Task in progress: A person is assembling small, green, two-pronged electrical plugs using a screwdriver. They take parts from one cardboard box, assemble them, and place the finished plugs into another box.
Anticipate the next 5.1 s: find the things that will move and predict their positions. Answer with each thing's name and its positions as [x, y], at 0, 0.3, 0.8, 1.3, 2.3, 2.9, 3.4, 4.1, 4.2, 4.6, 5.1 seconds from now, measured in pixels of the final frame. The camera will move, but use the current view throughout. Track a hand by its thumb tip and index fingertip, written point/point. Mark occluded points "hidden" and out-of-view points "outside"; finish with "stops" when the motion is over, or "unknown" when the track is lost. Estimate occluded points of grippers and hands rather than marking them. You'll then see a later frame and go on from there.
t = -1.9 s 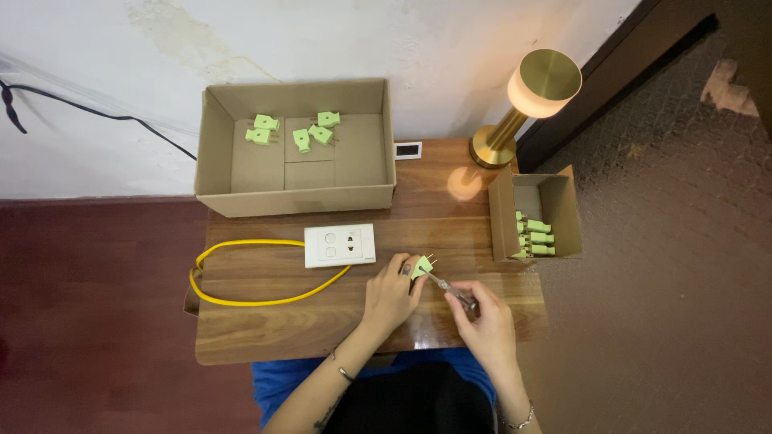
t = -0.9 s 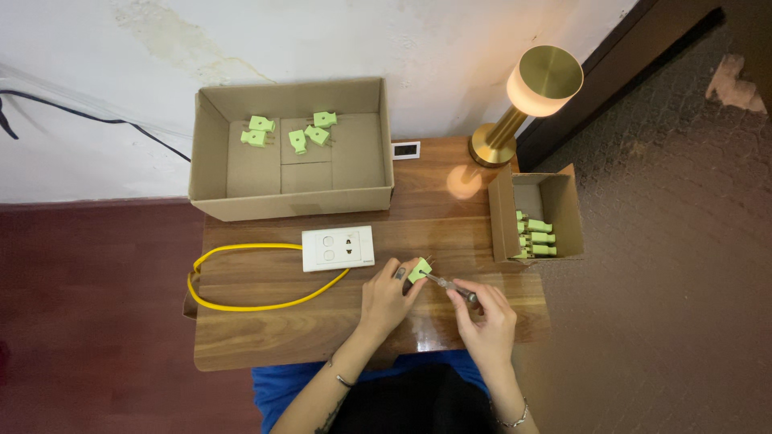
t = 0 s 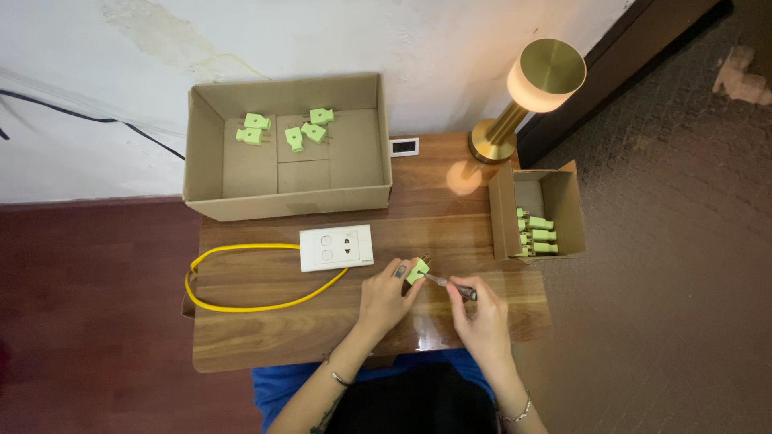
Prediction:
right hand: [448, 289]/[451, 284] [450, 290]/[450, 285] [455, 290]/[454, 284] [455, 286]/[458, 285] [452, 285]/[459, 284] [449, 292]/[445, 290] [450, 290]/[458, 283] [451, 286]/[457, 282] [450, 288]/[456, 282] [459, 294]/[451, 287] [470, 287]/[457, 266]

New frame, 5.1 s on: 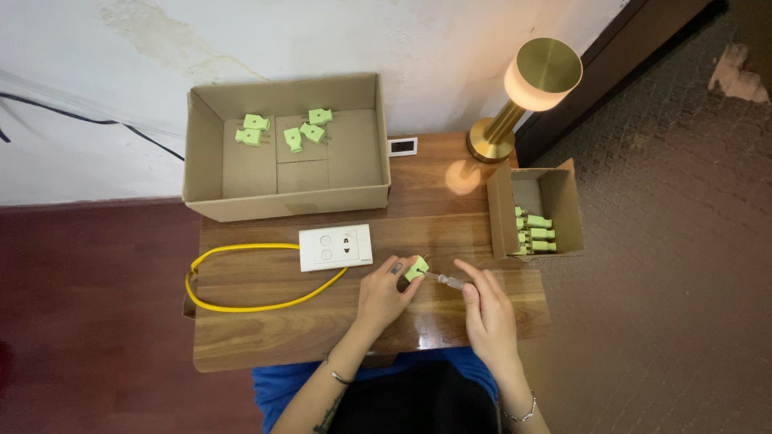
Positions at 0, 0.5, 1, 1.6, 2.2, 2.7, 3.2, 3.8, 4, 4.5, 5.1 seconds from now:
right hand: [468, 284]/[455, 264] [452, 291]/[463, 290] [457, 293]/[452, 289] [467, 290]/[448, 291] [454, 289]/[459, 287] [464, 287]/[458, 281] [457, 292]/[460, 286] [459, 282]/[462, 280] [452, 284]/[459, 282] [461, 286]/[455, 277] [461, 287]/[459, 270]

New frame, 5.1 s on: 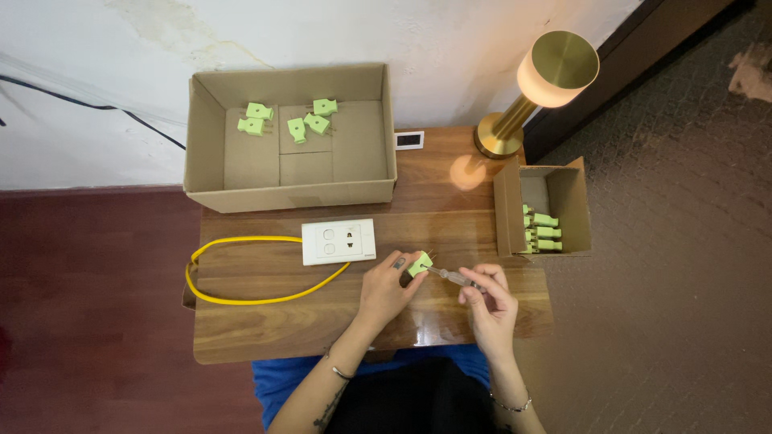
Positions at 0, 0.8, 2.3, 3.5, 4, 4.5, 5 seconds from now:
right hand: [467, 285]/[464, 268] [482, 282]/[470, 272] [479, 283]/[472, 277] [469, 288]/[466, 283] [472, 280]/[480, 273] [474, 281]/[478, 265] [483, 284]/[482, 273]

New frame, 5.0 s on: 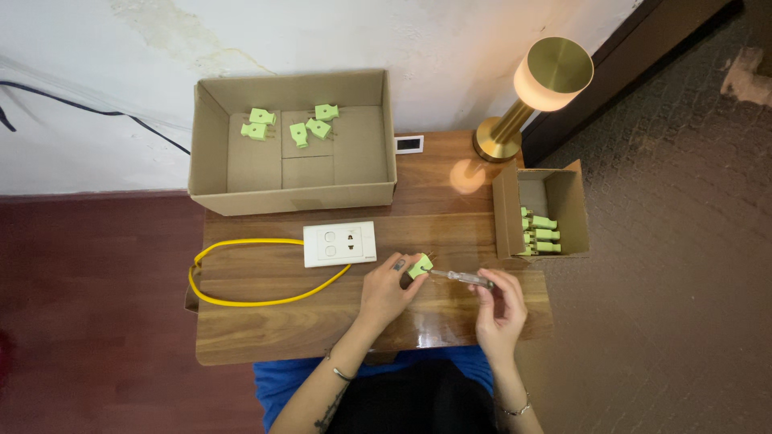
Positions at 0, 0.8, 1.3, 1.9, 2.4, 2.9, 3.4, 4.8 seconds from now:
clear-handled screwdriver: [462, 277] [457, 262] [439, 262] stops
green two-pronged plug body: [420, 266] [423, 278] [420, 283] stops
green plug cover: hidden hidden hidden hidden hidden [430, 264] [425, 256] [423, 249]
left hand: [424, 274]/[420, 257] [426, 292]/[422, 274] [414, 299]/[418, 275] stops
right hand: [482, 284]/[481, 273] [459, 286]/[460, 280] [430, 298]/[426, 273] [429, 299]/[424, 276] [427, 300]/[423, 278] [435, 280]/[438, 258] [432, 268]/[432, 249] [433, 260]/[427, 251]

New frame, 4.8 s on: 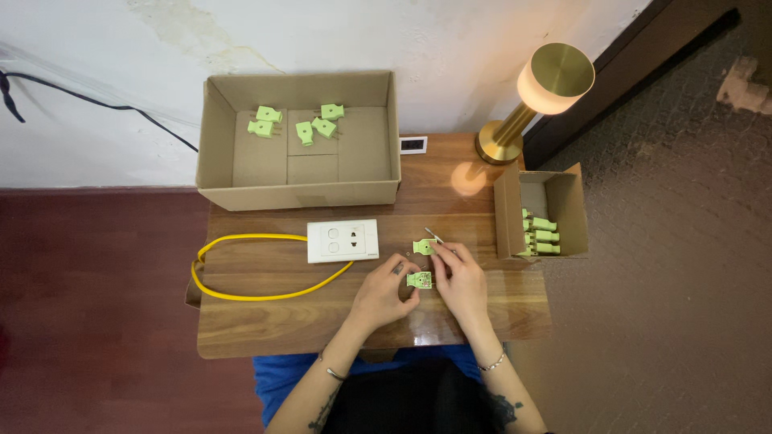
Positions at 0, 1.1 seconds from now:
right hand: [434, 258]/[428, 249] [440, 275]/[437, 273]

